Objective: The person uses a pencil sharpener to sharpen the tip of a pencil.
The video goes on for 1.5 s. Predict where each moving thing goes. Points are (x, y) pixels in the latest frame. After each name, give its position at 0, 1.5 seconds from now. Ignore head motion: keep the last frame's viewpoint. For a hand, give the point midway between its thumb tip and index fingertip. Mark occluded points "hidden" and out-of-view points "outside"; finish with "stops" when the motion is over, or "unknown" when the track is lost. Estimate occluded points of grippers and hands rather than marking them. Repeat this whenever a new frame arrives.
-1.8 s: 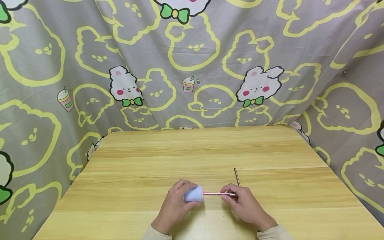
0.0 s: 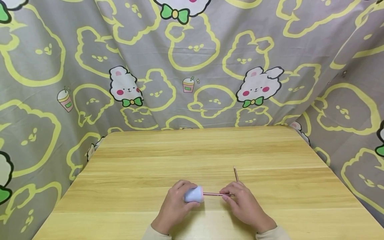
red striped pencil with eraser: (219, 194) (227, 187)
left hand: (198, 198) (193, 191)
right hand: (222, 198) (232, 192)

